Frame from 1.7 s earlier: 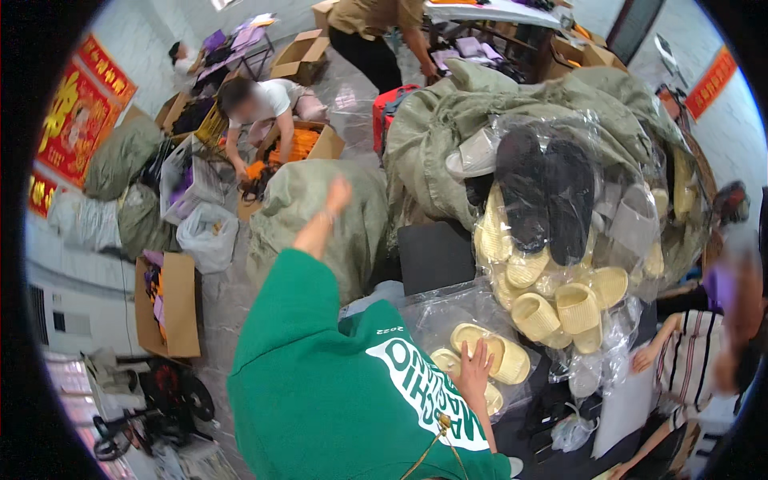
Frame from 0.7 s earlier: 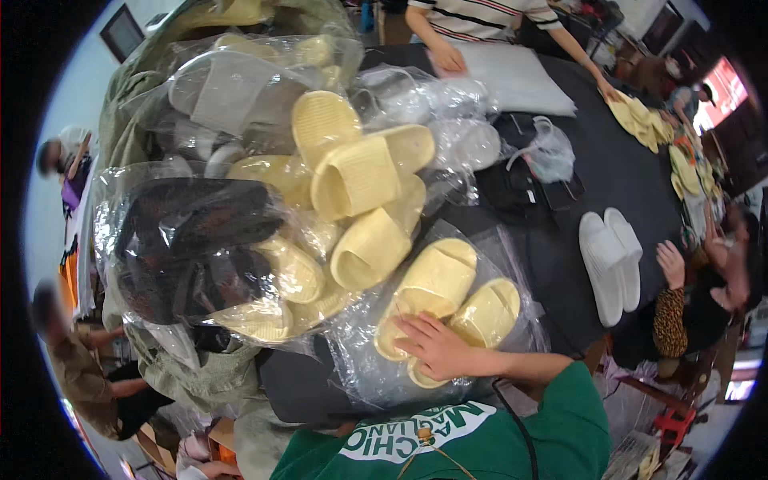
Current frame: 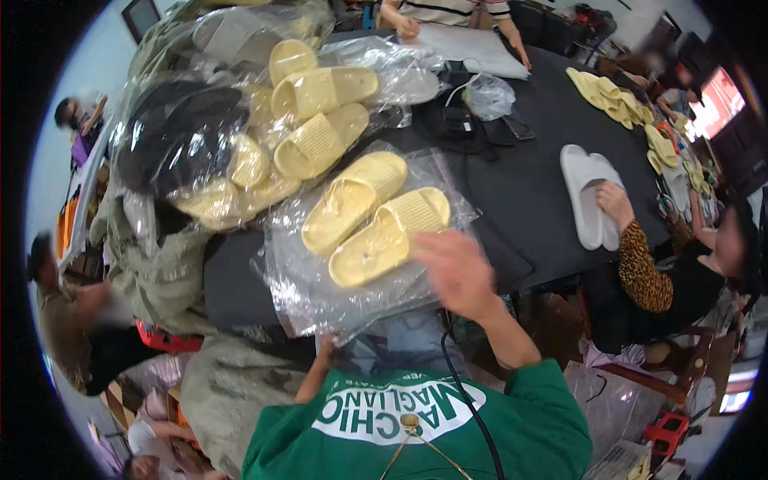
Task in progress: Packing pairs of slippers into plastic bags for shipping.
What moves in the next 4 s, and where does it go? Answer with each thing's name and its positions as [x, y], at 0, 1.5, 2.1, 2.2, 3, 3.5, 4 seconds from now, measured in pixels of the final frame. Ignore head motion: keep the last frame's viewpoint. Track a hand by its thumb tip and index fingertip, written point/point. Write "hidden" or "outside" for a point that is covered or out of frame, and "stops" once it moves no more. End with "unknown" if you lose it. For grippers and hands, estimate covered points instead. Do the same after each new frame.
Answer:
pair of yellow slippers: [374, 220] [374, 220] [374, 220] [374, 220] [358, 267] [354, 288] [346, 286]
clear plastic bag: [364, 238] [359, 249] [362, 249] [362, 248] [344, 274] [335, 295] [332, 294]
left hand: [336, 330]/[340, 322] [318, 324]/[329, 344] [290, 308]/[288, 315] [289, 307]/[287, 313] [244, 328]/[254, 322] [360, 350]/[375, 322] [347, 340]/[339, 315]
right hand: [436, 267]/[421, 254] [461, 318]/[461, 315] [539, 284]/[542, 270] [527, 279]/[529, 264] [465, 266]/[468, 239] [434, 342]/[419, 326] [447, 292]/[435, 289]

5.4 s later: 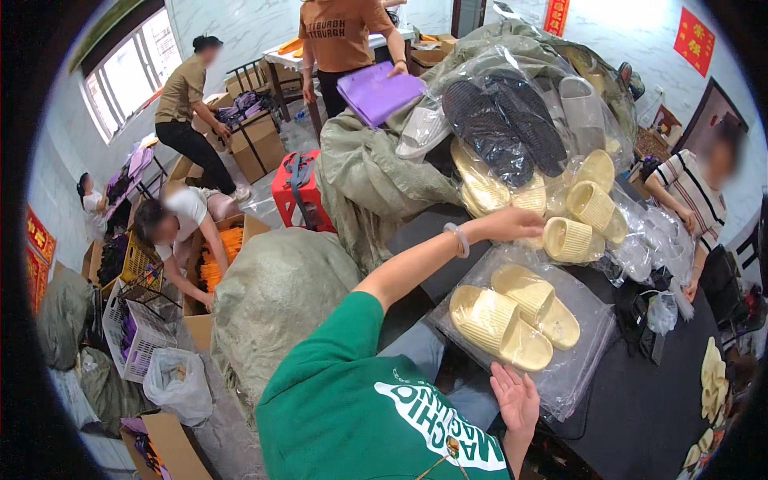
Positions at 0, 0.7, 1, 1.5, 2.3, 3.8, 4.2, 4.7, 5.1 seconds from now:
left hand: [539, 233]/[543, 224] [500, 232]/[522, 224] [501, 220]/[528, 211] [492, 208]/[519, 206] [493, 273]/[495, 248] [514, 232]/[507, 240] [517, 251]/[508, 247] [515, 241]/[509, 247] [516, 238]/[507, 242]
right hand: [528, 374]/[506, 366] [528, 376]/[510, 363] [530, 375]/[514, 362] [537, 379]/[524, 364] [537, 379]/[527, 365] [590, 364]/[584, 355] [576, 317]/[573, 304] [576, 315]/[585, 304] [560, 324]/[561, 314]

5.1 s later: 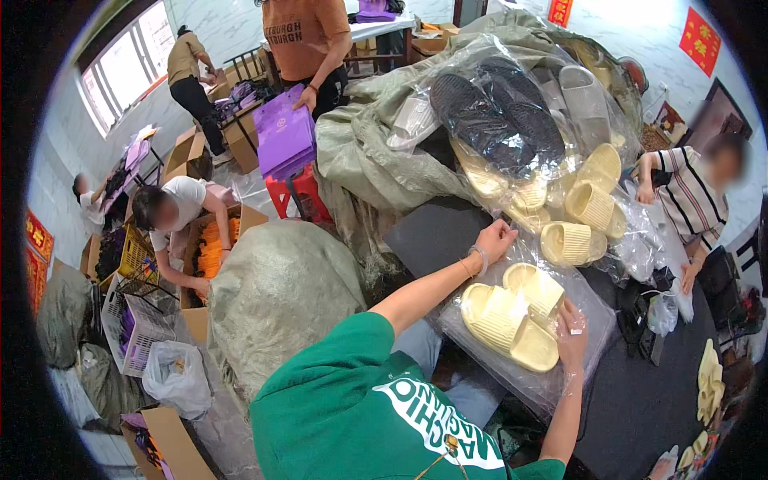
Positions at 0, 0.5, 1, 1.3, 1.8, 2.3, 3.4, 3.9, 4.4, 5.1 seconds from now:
left hand: [516, 232]/[507, 236] [514, 231]/[507, 234] [515, 233]/[509, 238] [514, 232]/[507, 235] [515, 232]/[508, 236] [515, 231]/[507, 235] [503, 230]/[497, 232] [429, 288]/[420, 279] [438, 300]/[434, 301] [448, 299]/[450, 305]
right hand: [559, 321]/[560, 311] [564, 320]/[563, 311] [572, 324]/[572, 316] [572, 323]/[572, 316] [572, 324]/[573, 316] [572, 323]/[573, 315] [575, 376]/[585, 365] [575, 390]/[574, 391] [556, 399]/[555, 403] [556, 407]/[558, 413]

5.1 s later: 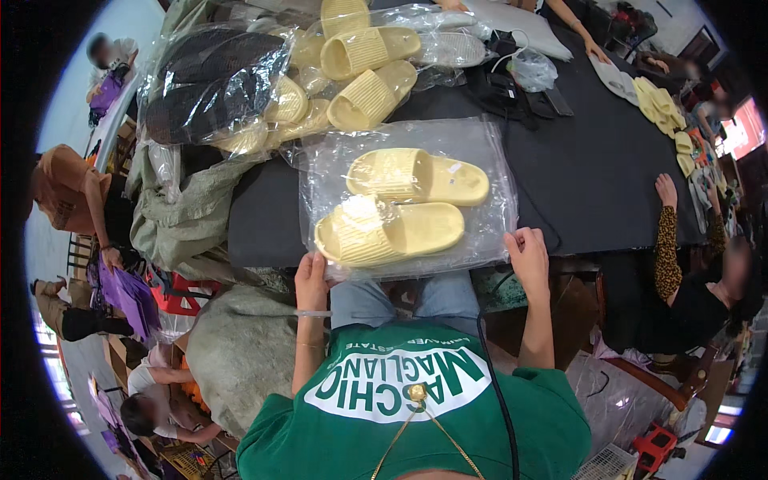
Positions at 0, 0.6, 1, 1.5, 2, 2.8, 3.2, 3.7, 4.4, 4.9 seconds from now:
pair of yellow slippers: [403, 205] [410, 209] [402, 210] [396, 203] [448, 183] [597, 128] [393, 210] [459, 177] stops
clear plastic bag: [408, 202] [406, 205] [400, 206] [394, 204] [395, 203] [402, 199] [406, 203] [390, 208] [400, 202] [400, 202]
left hand: [317, 253]/[326, 252] [324, 260]/[329, 262] [320, 265]/[310, 260] [334, 248]/[322, 221] [349, 252]/[323, 223] [348, 244]/[321, 214] [356, 237]/[344, 212] [316, 167]/[295, 161] [356, 194]/[343, 168] [362, 199]/[346, 173]
right hand: [508, 237]/[517, 238] [509, 232]/[516, 225] [504, 225]/[514, 208] [425, 214]/[411, 176] [444, 188]/[453, 185] [566, 134]/[557, 126] [387, 201]/[401, 199] [456, 165]/[469, 165] stops

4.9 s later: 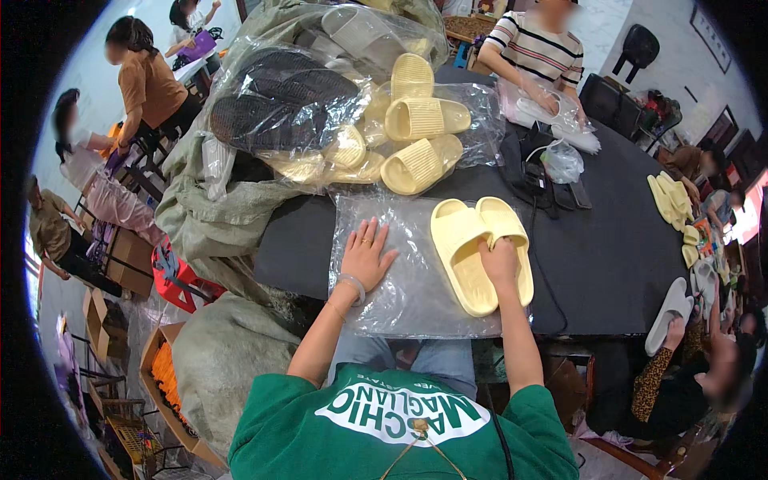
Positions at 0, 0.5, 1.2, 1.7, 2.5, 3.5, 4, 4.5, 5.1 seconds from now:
pair of yellow slippers: [481, 253] [483, 252] [492, 245] [491, 244] [550, 194] [610, 242] stops
right hand: [482, 242]/[493, 238] [483, 241]/[494, 238] [489, 241]/[499, 240] [489, 238]/[500, 240] [564, 208]/[569, 209] [444, 215]/[443, 215] stops

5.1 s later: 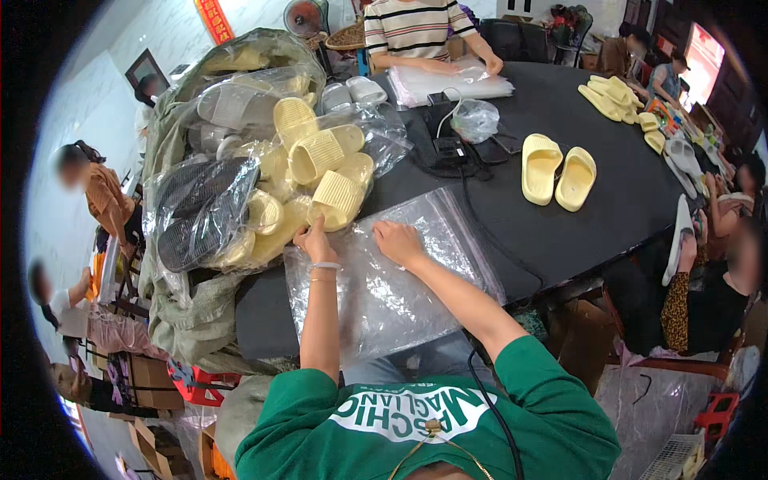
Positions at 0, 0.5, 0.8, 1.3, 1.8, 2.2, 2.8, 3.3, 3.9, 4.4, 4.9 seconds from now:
pair of yellow slippers: [334, 173] [331, 168] [393, 275] [393, 271] [385, 285] [384, 286] [368, 294] [486, 229] [388, 300] [540, 414] [401, 260]
clear plastic bag: [349, 162] [345, 163] [396, 267] [394, 264] [363, 283] [363, 285] [405, 292] [413, 287] [449, 277] stops
left hand: [319, 212]/[307, 221] [281, 233]/[285, 215] [338, 333]/[338, 318] [341, 326]/[334, 313] [299, 301]/[284, 297] [299, 281]/[305, 284] [294, 285]/[302, 285] [295, 279]/[301, 279] [338, 300]/[318, 277] [338, 295]/[324, 276] [341, 297]/[326, 276]
right hand: [377, 229]/[377, 228] [388, 222]/[383, 222] [580, 233]/[525, 178] [617, 308]/[478, 227] [458, 246]/[452, 239] [423, 238]/[419, 231] [369, 299]/[362, 285] [471, 237]/[477, 224] [363, 295]/[373, 284] [443, 389]/[439, 379] [421, 276]/[417, 262]

